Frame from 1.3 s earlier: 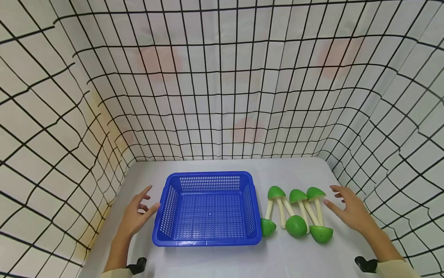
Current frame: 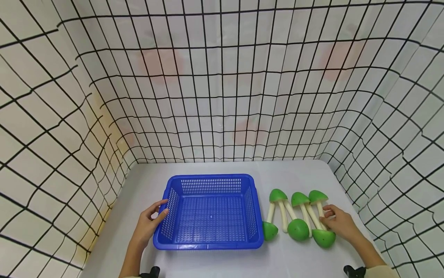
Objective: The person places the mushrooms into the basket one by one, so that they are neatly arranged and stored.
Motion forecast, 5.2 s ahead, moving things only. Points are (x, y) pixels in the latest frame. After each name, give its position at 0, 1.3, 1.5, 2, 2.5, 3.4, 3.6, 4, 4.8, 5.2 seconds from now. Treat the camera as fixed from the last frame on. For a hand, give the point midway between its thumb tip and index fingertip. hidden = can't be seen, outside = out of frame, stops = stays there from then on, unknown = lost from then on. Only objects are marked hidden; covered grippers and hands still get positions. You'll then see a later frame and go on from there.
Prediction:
green-capped toy mushroom: (320, 206) (319, 191) (311, 188) (287, 183) (265, 182) (235, 186) (231, 186) (219, 188) (199, 197) (190, 202)
right hand: (323, 213) (322, 198) (313, 193) (290, 189) (268, 188) (238, 192) (234, 192) (222, 194) (202, 204) (193, 208)

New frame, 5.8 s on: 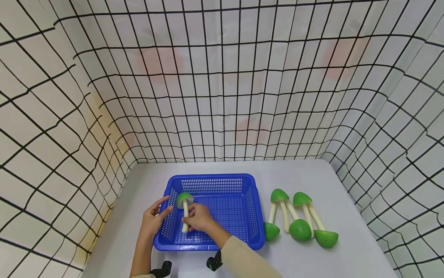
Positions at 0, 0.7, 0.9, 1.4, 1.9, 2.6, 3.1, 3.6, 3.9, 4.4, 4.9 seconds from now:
right hand: (188, 214) (189, 217) (189, 216) (196, 214) (210, 210) (241, 199) (270, 193) (290, 196) (300, 200) (315, 210) (316, 216)

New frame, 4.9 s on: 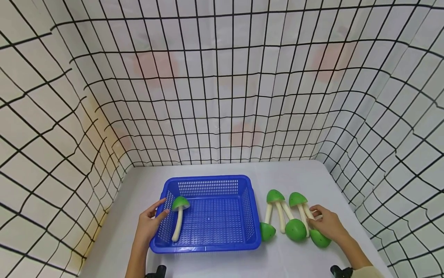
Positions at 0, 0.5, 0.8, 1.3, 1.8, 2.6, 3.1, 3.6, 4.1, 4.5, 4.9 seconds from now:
green-capped toy mushroom: (315, 226) (317, 225) (319, 224) (316, 217) (304, 210) (284, 196) (263, 192) (249, 193) (236, 196) (224, 199) (214, 203)
right hand: (311, 215) (314, 214) (315, 213) (313, 205) (302, 196) (283, 184) (263, 180) (250, 181) (236, 184) (225, 187) (215, 191)

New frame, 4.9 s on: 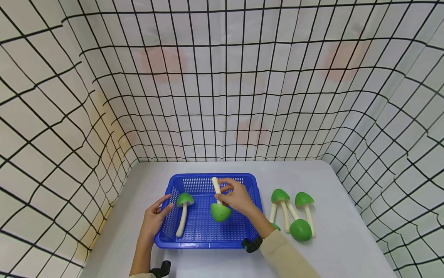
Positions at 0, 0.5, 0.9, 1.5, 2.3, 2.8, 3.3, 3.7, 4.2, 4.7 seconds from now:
green-capped toy mushroom: (219, 201) (210, 206) (203, 212) (198, 217) (192, 220) stops
right hand: (220, 188) (211, 194) (204, 200) (200, 206) (199, 211) (199, 208) (210, 205) (221, 203) (237, 198) (266, 193)

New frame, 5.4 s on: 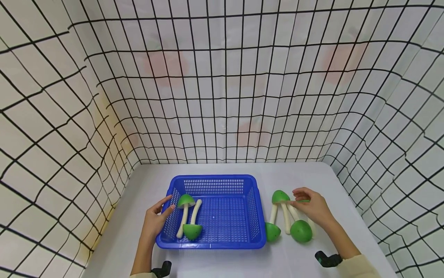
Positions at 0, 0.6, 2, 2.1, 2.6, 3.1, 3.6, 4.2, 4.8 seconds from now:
green-capped toy mushroom: (308, 214) (308, 214) (307, 210) (307, 210) (306, 210) (309, 208) (308, 201) (301, 192) (288, 186)
right hand: (294, 197) (309, 206) (310, 215) (310, 214) (310, 214) (312, 212) (311, 206) (303, 196) (292, 190)

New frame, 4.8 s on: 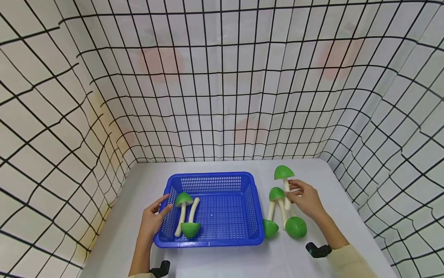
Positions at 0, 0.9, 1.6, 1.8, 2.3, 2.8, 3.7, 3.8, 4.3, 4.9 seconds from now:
green-capped toy mushroom: (286, 183) (265, 180) (249, 181) (245, 182) (236, 185) (227, 188) (216, 197) (215, 197) (213, 201) (208, 207)
right hand: (289, 187) (268, 184) (252, 184) (248, 185) (238, 188) (230, 192) (218, 201) (218, 201) (216, 205) (211, 210)

